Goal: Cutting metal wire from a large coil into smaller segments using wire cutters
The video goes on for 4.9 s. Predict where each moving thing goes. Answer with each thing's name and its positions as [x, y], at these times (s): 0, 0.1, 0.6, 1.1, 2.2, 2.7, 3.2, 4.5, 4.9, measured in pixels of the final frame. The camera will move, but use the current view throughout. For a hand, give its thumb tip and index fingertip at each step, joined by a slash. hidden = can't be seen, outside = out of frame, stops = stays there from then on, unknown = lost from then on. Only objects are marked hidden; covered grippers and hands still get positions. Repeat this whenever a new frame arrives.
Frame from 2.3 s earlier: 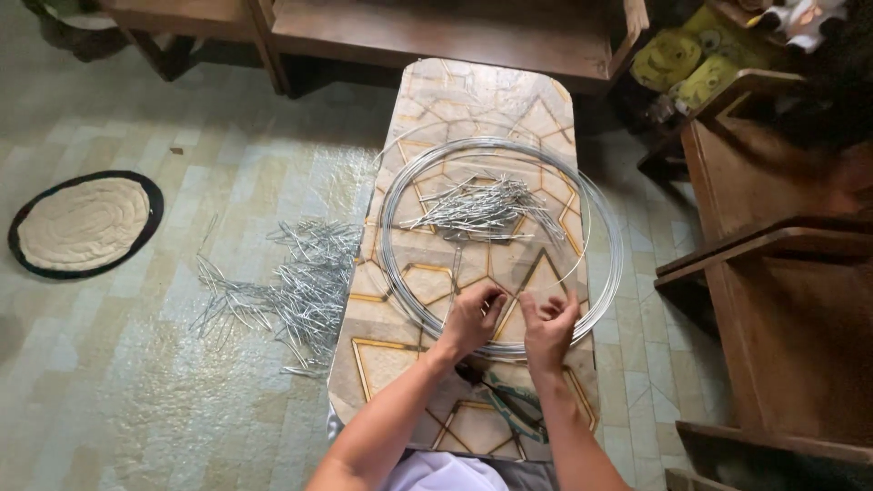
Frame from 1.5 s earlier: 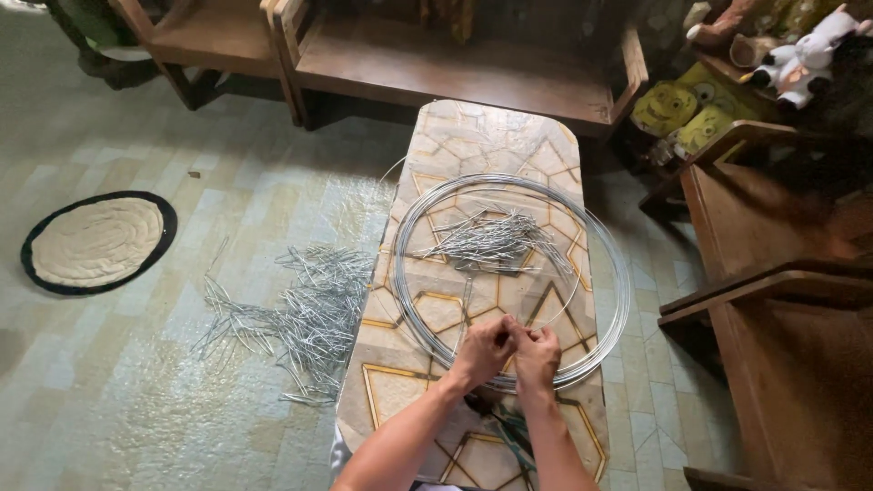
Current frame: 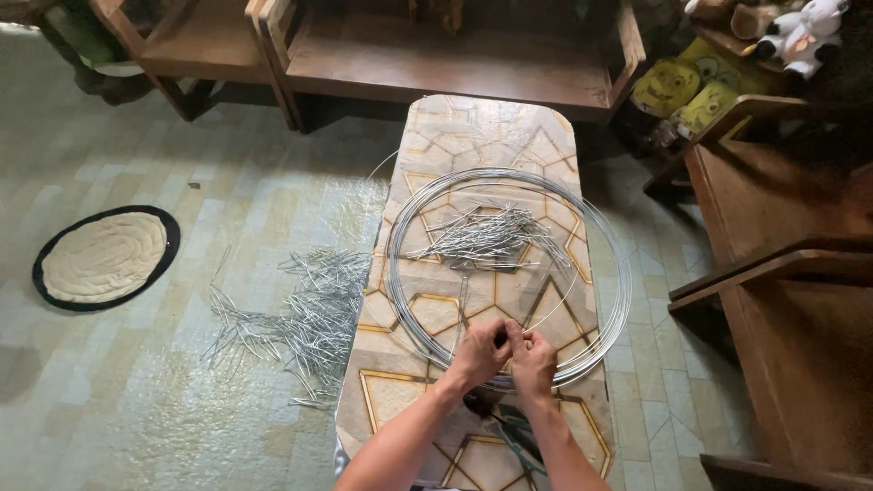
left hand: [515, 340]/[505, 341] [514, 337]/[506, 341] [515, 336]/[502, 343] [515, 336]/[507, 342] [555, 305]/[555, 307] [558, 294]/[558, 309] stops
right hand: [509, 323]/[511, 345] [511, 324]/[515, 348] [514, 323]/[516, 347] [518, 322]/[516, 345] [514, 354]/[521, 354] [525, 348]/[520, 346] [525, 351]/[516, 348] [516, 347]/[510, 360] [511, 352]/[506, 363]

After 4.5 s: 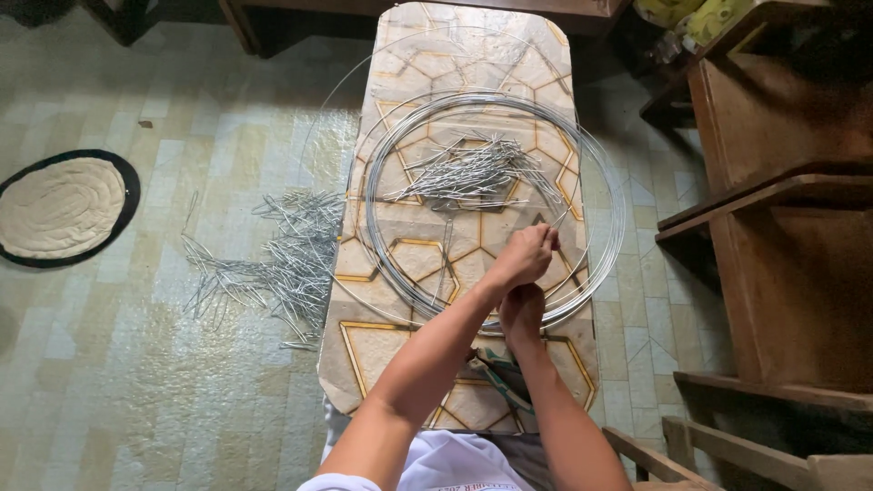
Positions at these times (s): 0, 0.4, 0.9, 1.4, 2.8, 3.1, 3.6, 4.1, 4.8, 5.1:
left hand: [559, 232]/[554, 248] [556, 229]/[556, 249] [550, 227]/[555, 247] [554, 234]/[555, 252] [496, 274]/[490, 276] [492, 275]/[488, 277] [493, 272]/[490, 273] [472, 284]/[473, 281] stops
right hand: [510, 282]/[503, 295] [505, 288]/[499, 298] [504, 287]/[498, 299] [497, 284]/[496, 297] [506, 274]/[513, 265] [507, 275]/[508, 266] [503, 276]/[506, 261] [521, 281]/[504, 273] stops

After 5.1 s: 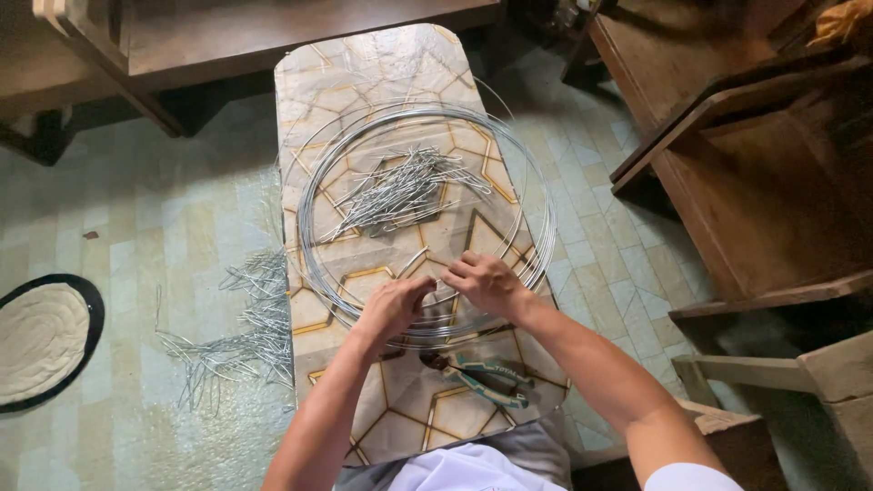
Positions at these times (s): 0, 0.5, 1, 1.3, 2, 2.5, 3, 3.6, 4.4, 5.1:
right hand: [457, 281]/[451, 281] [457, 275]/[457, 274] [458, 275]/[464, 276] [460, 276]/[463, 269] [455, 282]/[450, 285] [471, 277]/[460, 282] [469, 270]/[459, 278] [464, 279]/[462, 283] [471, 279]/[447, 277] [472, 282]/[450, 281]

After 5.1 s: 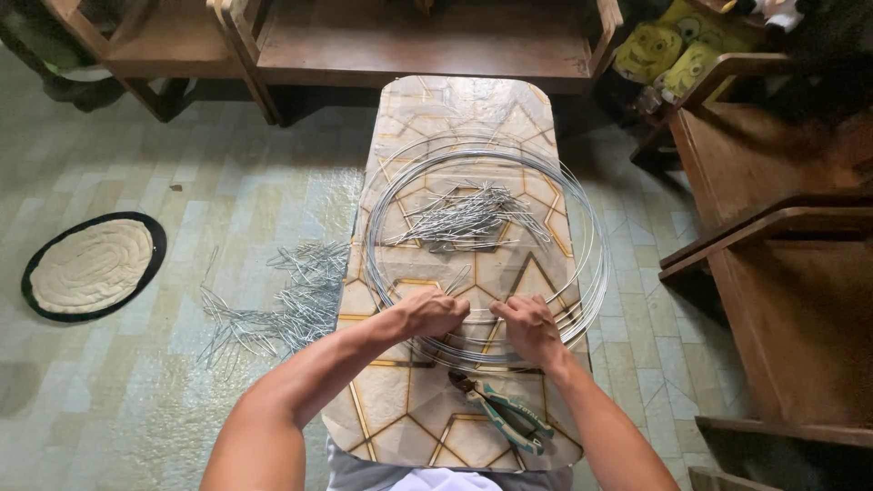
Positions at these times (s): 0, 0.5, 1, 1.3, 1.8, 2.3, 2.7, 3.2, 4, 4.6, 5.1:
left hand: [455, 316]/[455, 314] [460, 309]/[460, 306] [448, 293]/[442, 263] [412, 290]/[397, 264] [404, 273]/[398, 247] [440, 286]/[442, 280] [458, 289]/[454, 287] [449, 295]/[447, 295] [445, 282]/[445, 278] [427, 274]/[382, 238] [426, 272]/[369, 239]
right hand: [511, 318]/[491, 311] [508, 314]/[494, 311] [503, 313]/[492, 310] [505, 310]/[508, 310] [506, 312]/[509, 310] [503, 314]/[508, 311] [507, 307]/[512, 302] [507, 289]/[509, 288] [510, 290]/[515, 288] [502, 294]/[506, 293] [501, 294]/[506, 293]

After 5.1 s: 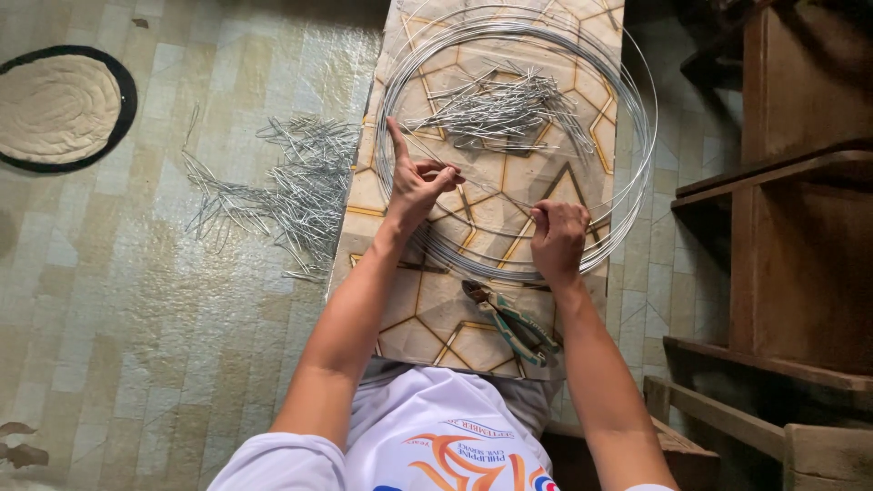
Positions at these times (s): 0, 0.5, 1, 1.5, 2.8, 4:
left hand: [453, 172]/[390, 122] [450, 169]/[427, 138] [470, 187]/[466, 185] [477, 201]/[485, 180] [481, 196]/[492, 181] [487, 210]/[482, 208]
right hand: [532, 208]/[535, 207] [530, 210]/[535, 208] [531, 209]/[536, 209] [524, 211]/[530, 210] [522, 212]/[526, 209] [509, 217]/[512, 212]

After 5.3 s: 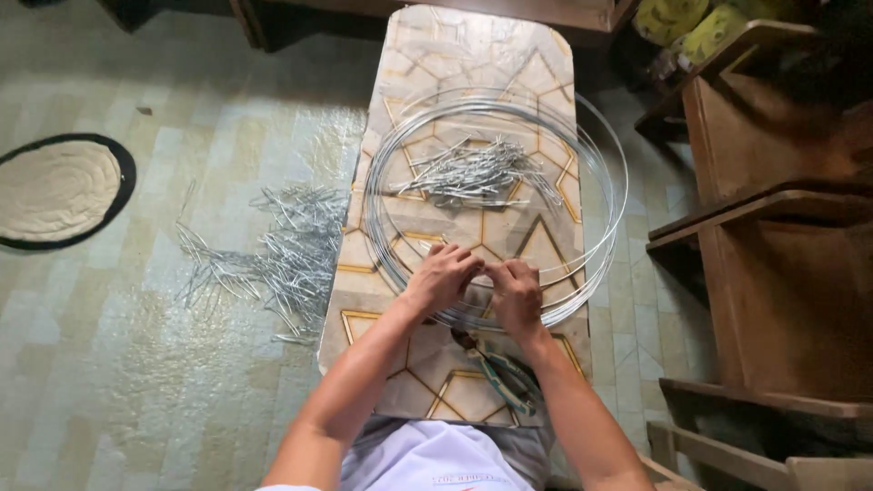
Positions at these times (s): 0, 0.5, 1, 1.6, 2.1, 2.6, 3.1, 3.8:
green-handled wire cutters: [496, 368] [496, 368] [496, 368] [496, 368] [496, 368] [496, 368] [492, 376] [516, 344]
left hand: [482, 271]/[478, 271] [477, 268]/[475, 265] [479, 271]/[473, 270] [478, 263]/[474, 263] [476, 268]/[472, 269] [469, 281]/[464, 282] stops
right hand: [489, 273]/[485, 272] [488, 271]/[493, 265] [486, 273]/[488, 269] [528, 340]/[550, 284] [504, 330]/[515, 327] [485, 353]/[490, 349] [488, 403]/[499, 375] [528, 346]/[521, 357]

